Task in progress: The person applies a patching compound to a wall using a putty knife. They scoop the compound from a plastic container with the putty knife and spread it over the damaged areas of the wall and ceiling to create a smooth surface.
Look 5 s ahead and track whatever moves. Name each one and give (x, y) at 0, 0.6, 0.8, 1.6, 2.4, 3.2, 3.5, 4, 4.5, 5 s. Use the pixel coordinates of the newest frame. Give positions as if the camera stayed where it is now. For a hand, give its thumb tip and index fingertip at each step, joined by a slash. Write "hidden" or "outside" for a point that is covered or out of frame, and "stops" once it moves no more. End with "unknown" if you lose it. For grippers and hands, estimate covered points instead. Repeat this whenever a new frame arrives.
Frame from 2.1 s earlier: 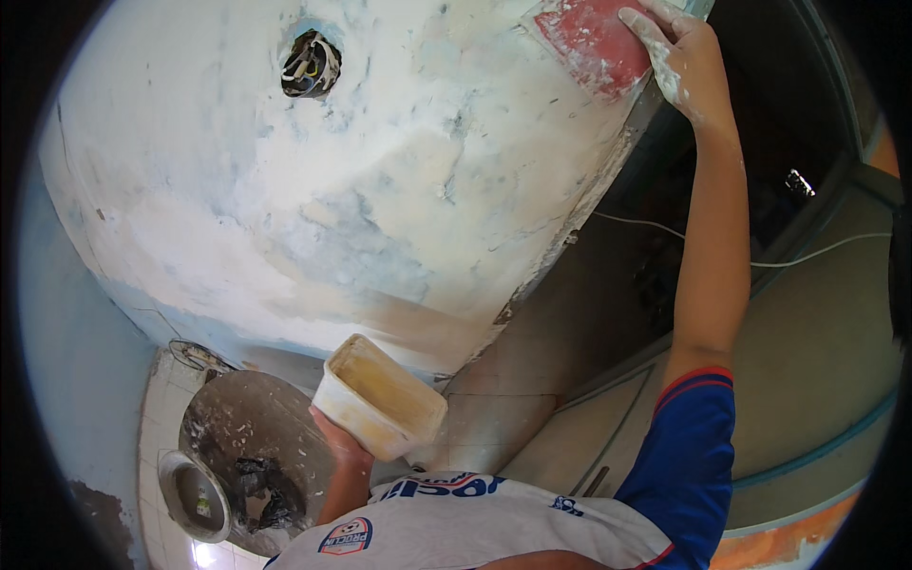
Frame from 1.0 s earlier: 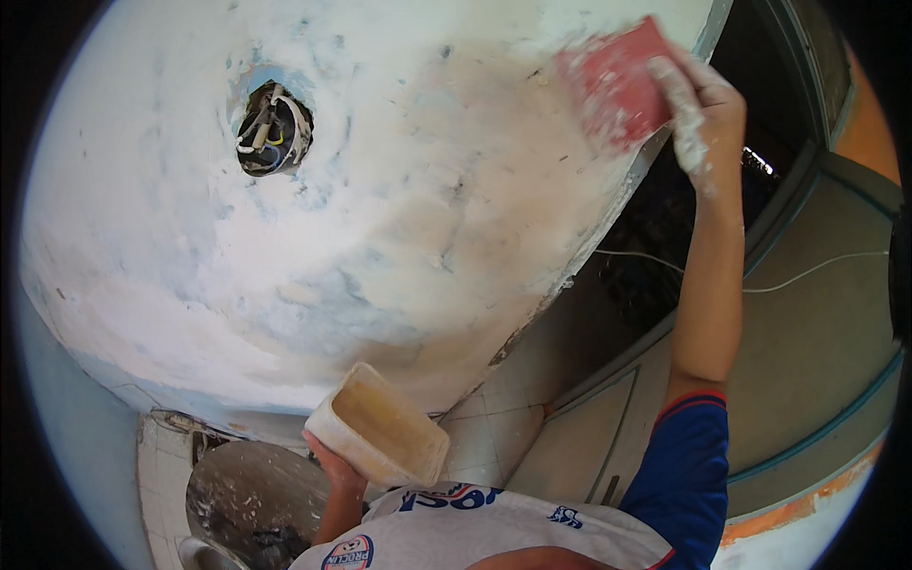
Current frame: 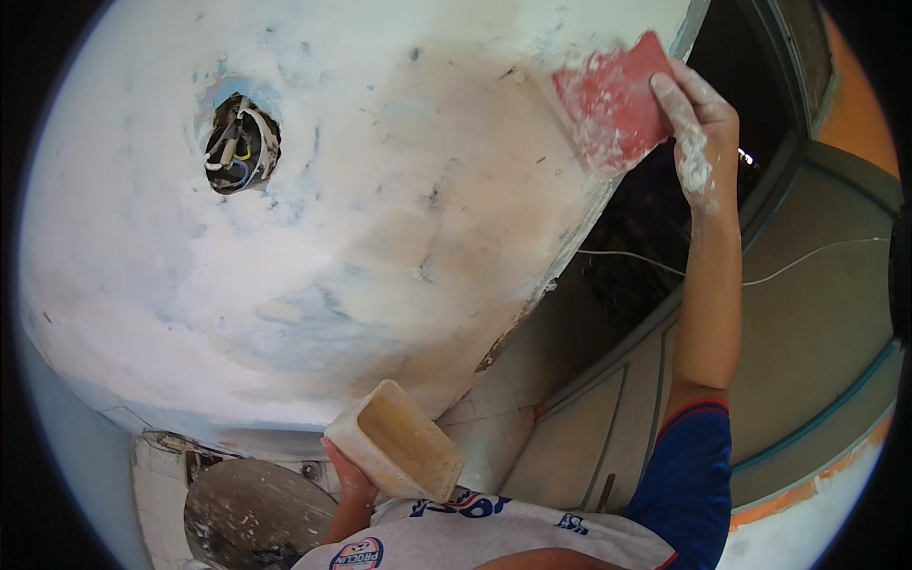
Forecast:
red plastic putty knife: (616, 105) (617, 104) (607, 94) (616, 108) (615, 117) (631, 118) (633, 120) (603, 115) (584, 128) (626, 80)
white rectangular plastic container: (395, 443) (394, 444) (390, 441) (381, 447) (373, 447) (374, 450) (372, 452) (365, 453) (362, 449) (359, 447)
left hand: (321, 440)/(353, 416) (322, 441)/(353, 418) (319, 441)/(350, 420) (312, 447)/(343, 426) (304, 453)/(330, 428) (306, 454)/(333, 433) (305, 456)/(332, 435) (300, 461)/(326, 439) (296, 457)/(321, 435) (292, 456)/(317, 433)
right hand: (660, 78)/(653, 56) (657, 75)/(651, 52) (648, 74)/(646, 52) (662, 78)/(654, 59) (657, 94)/(654, 74) (674, 106)/(688, 81) (682, 106)/(685, 82) (646, 97)/(649, 76) (635, 98)/(638, 78) (664, 74)/(668, 58)

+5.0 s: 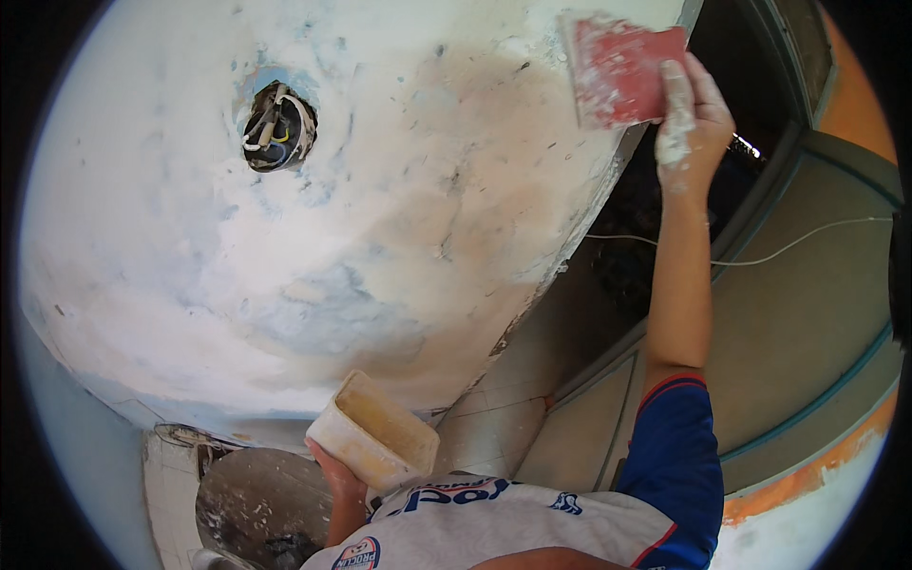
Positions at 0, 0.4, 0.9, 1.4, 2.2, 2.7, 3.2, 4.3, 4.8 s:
red plastic putty knife: (624, 73) (616, 38) (615, 13) (604, 72) (585, 61) (587, 81) (572, 105) (596, 51) (605, 64)
left hand: (307, 442)/(331, 419) (307, 450)/(330, 424) (310, 465)/(330, 434) (323, 472)/(339, 441) (318, 472)/(334, 442) (298, 468)/(315, 437) (303, 454)/(326, 427) (298, 450)/(321, 424) (295, 448)/(318, 423)
right hand: (658, 66)/(662, 51) (661, 20)/(649, 6) outside (635, 53)/(627, 25) (615, 29)/(603, 19) (620, 56)/(609, 42) (617, 78)/(613, 60) (629, 47)/(635, 34) (635, 56)/(639, 40)

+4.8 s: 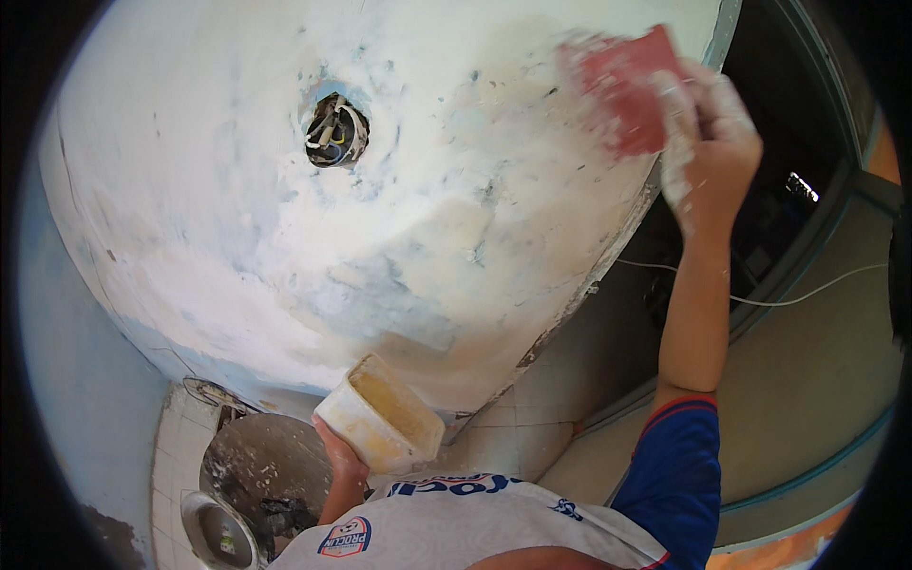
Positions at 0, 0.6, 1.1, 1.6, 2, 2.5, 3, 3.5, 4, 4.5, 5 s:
red plastic putty knife: (624, 88) (609, 84) (569, 95) (538, 148) (526, 160) (488, 316) (458, 484) (446, 569) (430, 540) (379, 527) (345, 521)
white rectangular plastic container: (379, 416) (377, 420) (375, 419) (379, 421) (383, 426) (380, 426) (396, 463) (364, 519) (335, 507) (348, 512) (324, 506)
left hand: (313, 418)/(341, 401) (311, 424)/(339, 407) (309, 421)/(338, 403) (314, 423)/(342, 406) (317, 426)/(345, 409) (309, 428)/(337, 400) (317, 475)/(339, 435) (298, 554)/(303, 513) (274, 530)/(289, 492) (271, 510)/(300, 477) (246, 512)/(262, 474)
right hand: (650, 80)/(657, 64) (630, 82)/(645, 68) (626, 80)/(630, 64) (574, 159)/(594, 152) (562, 171)/(580, 162) (532, 324)/(546, 305) (498, 493)/(517, 474) outside (480, 534)/(468, 535) (433, 541)/(412, 539) (376, 533)/(365, 527)

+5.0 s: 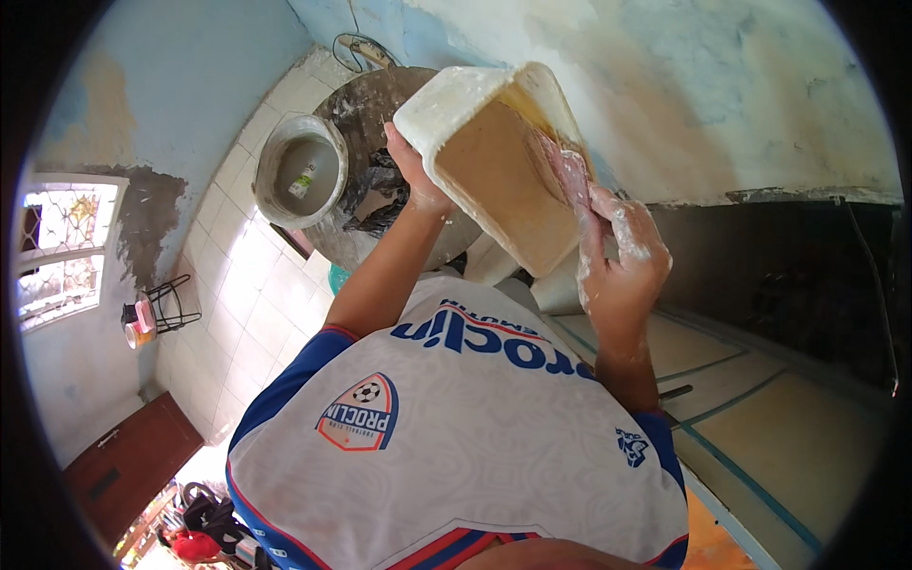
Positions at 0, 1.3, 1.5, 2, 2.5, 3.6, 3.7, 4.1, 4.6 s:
red plastic putty knife: (567, 174) (662, 182) (697, 183) (714, 180) (744, 145) hidden hidden hidden hidden
white rectangular plastic container: (496, 164) (556, 131) (594, 117) (627, 120) (633, 81) (624, 104) (628, 111) (613, 109) (605, 106)
left hand: (389, 127)/(446, 94) (466, 105)/(515, 86) (511, 96)/(550, 80) (556, 96)/(587, 82) (557, 51)/(591, 37) (544, 63)/(585, 54) (549, 64)/(591, 57) (533, 68)/(573, 60) (518, 73)/(561, 63)
right hand: (589, 212)/(592, 194) (668, 233)/(682, 217) (700, 231)/(712, 216) (725, 222)/(735, 194) (752, 184)/(760, 167) unknown

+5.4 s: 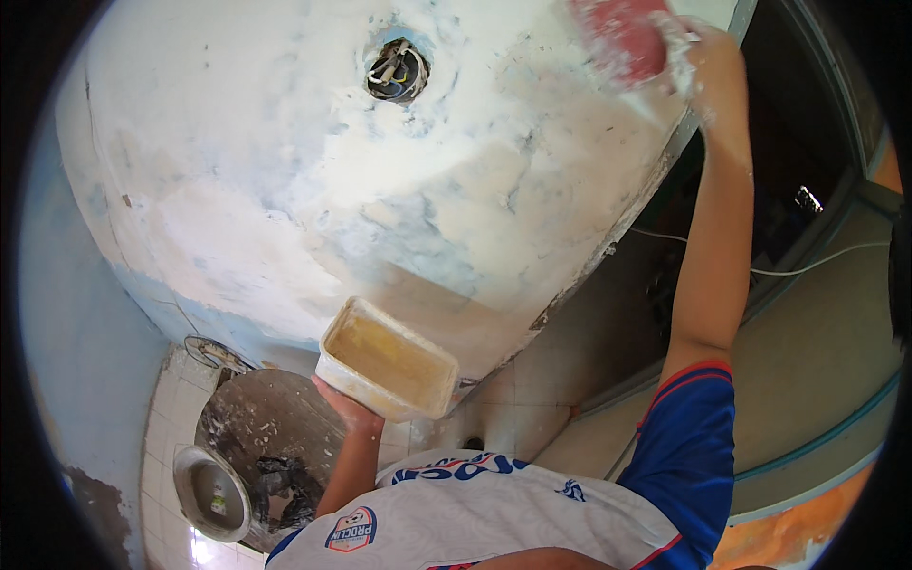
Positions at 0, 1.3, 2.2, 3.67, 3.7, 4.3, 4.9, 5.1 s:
red plastic putty knife: (623, 36) (548, 79) (653, 68) (520, 75) (541, 69) (581, 53) (597, 52) (643, 59)
white rectangular plastic container: (388, 359) (383, 368) (386, 362) (387, 373) (388, 374) (387, 379) (397, 392) (396, 396)
left hand: (311, 378)/(338, 344) (310, 385)/(337, 355) (317, 375)/(344, 344) (314, 392)/(340, 361) (315, 392)/(341, 361) (314, 399)/(341, 368) (324, 407)/(351, 377) (325, 411)/(352, 382)
right hand: (637, 18)/(645, 36) (611, 48)/(627, 55) (669, 59)/(670, 70) (553, 49)/(570, 60) (585, 42)/(602, 54) (618, 53)/(629, 52) (644, 40)/(651, 53) (674, 58)/(668, 65)

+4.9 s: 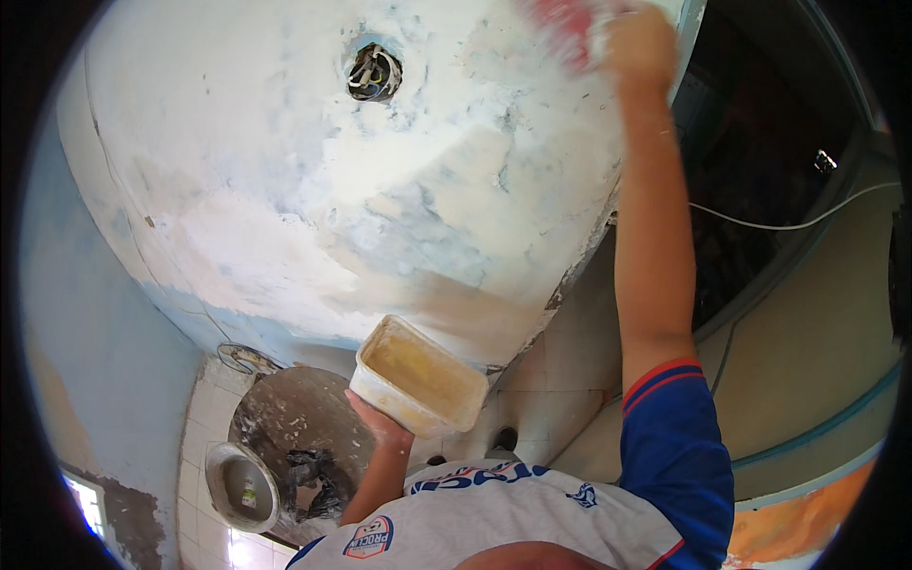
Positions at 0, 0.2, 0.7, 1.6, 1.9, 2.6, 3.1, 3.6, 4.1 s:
red plastic putty knife: (564, 26) (608, 23) (605, 56) (626, 39) (628, 54) (645, 72) (622, 68) (676, 60) (617, 53)
white rectangular plastic container: (418, 378) (416, 381) (427, 394) (429, 405) (426, 401) (419, 394) (420, 399) (413, 408) (407, 400)
left hand: (347, 393)/(373, 365) (347, 398)/(374, 369) (358, 416)/(382, 385) (355, 431)/(379, 398) unknown
right hand: (606, 5)/(620, 17) (637, 16)/(635, 25) (640, 35)/(640, 46) (650, 30)/(659, 41) (651, 41)/(657, 53) (662, 61)/(659, 80) (649, 59)/(643, 75) (696, 48)/(689, 60) (653, 33)/(666, 49)

